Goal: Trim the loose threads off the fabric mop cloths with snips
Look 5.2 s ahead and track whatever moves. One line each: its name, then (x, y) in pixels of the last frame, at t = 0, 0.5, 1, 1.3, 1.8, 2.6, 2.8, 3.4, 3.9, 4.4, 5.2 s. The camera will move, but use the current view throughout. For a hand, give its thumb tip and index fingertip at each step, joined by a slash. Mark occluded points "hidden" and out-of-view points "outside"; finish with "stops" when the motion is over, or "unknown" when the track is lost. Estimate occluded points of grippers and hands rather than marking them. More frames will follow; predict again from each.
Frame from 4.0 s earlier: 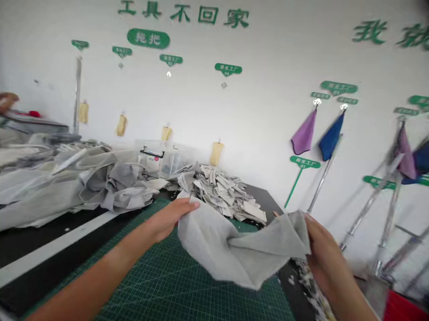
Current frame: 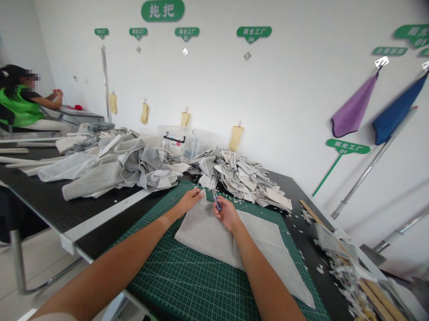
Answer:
right hand: (217, 200)/(216, 199) (215, 197)/(212, 200) (218, 196)/(212, 205) stops

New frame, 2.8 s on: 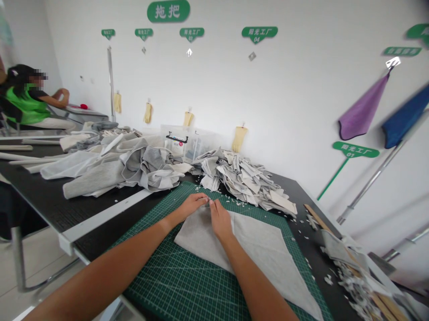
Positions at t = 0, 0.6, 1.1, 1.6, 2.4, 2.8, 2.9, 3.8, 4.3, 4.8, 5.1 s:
light grey mop cloth: (243, 242) (244, 242) (244, 242) (243, 243) (242, 242) (242, 242) (242, 242) (242, 243) (234, 243) (234, 247) (234, 251)
blue thread snips: hidden hidden hidden hidden hidden hidden hidden hidden hidden (265, 229) (271, 254)
left hand: (208, 200)/(211, 202) (208, 200)/(210, 202) (208, 201)/(210, 203) (209, 201)/(210, 204) (208, 200)/(210, 202) (208, 199)/(209, 202) (208, 200)/(210, 202) (202, 195)/(204, 197) (192, 198)/(190, 198) unknown

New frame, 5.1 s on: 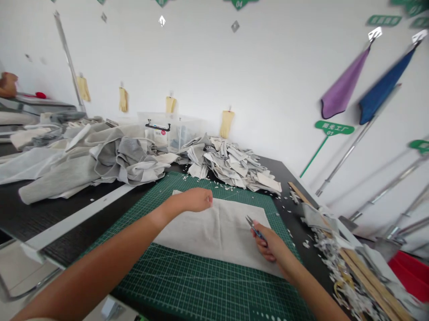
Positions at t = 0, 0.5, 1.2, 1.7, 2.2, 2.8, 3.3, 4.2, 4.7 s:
light grey mop cloth: (220, 229) (220, 229) (226, 245) stops
blue thread snips: (256, 231) (273, 230) (282, 222) (284, 226) (281, 226) (282, 224) (276, 223) hidden hidden
left hand: (210, 202)/(211, 203) (253, 214)/(250, 209) (257, 220)/(268, 217) (266, 219)/(268, 221) (267, 221)/(268, 220) (270, 218)/(269, 221) stops
right hand: (255, 219)/(254, 231) (271, 220)/(268, 232) (276, 221)/(285, 232) (272, 224)/(272, 224) (272, 223)/(271, 225) (274, 222)/(273, 226) (277, 218)/(280, 232) (275, 222)/(275, 232) (275, 222)/(275, 232)

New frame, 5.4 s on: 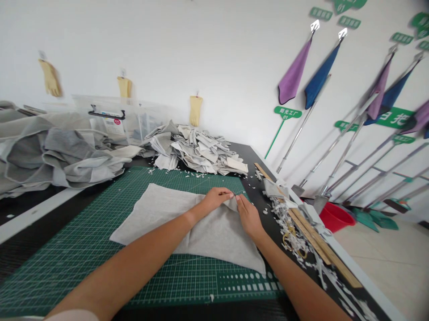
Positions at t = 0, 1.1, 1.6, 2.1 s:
light grey mop cloth: (193, 229) (193, 219) (203, 180) (208, 139)
blue thread snips: hidden hidden (280, 172) (376, 155)
left hand: (234, 196)/(235, 197) (221, 163)/(223, 165) (194, 102)/(195, 107) unknown
right hand: (239, 198)/(238, 208) (233, 211)/(235, 214) (271, 175)/(282, 189) (361, 114)/(367, 150)

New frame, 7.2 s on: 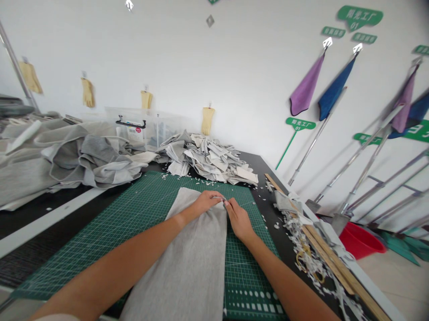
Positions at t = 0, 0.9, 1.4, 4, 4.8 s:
light grey mop cloth: (191, 259) (191, 258) (191, 258) (183, 242) (188, 243)

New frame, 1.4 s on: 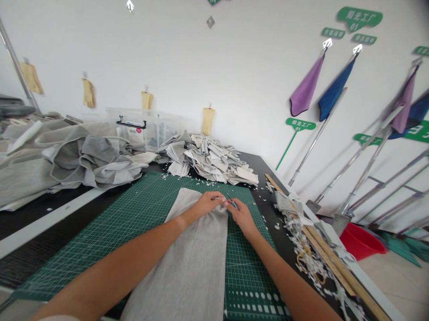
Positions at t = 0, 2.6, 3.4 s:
light grey mop cloth: (192, 259) (183, 242) (188, 244)

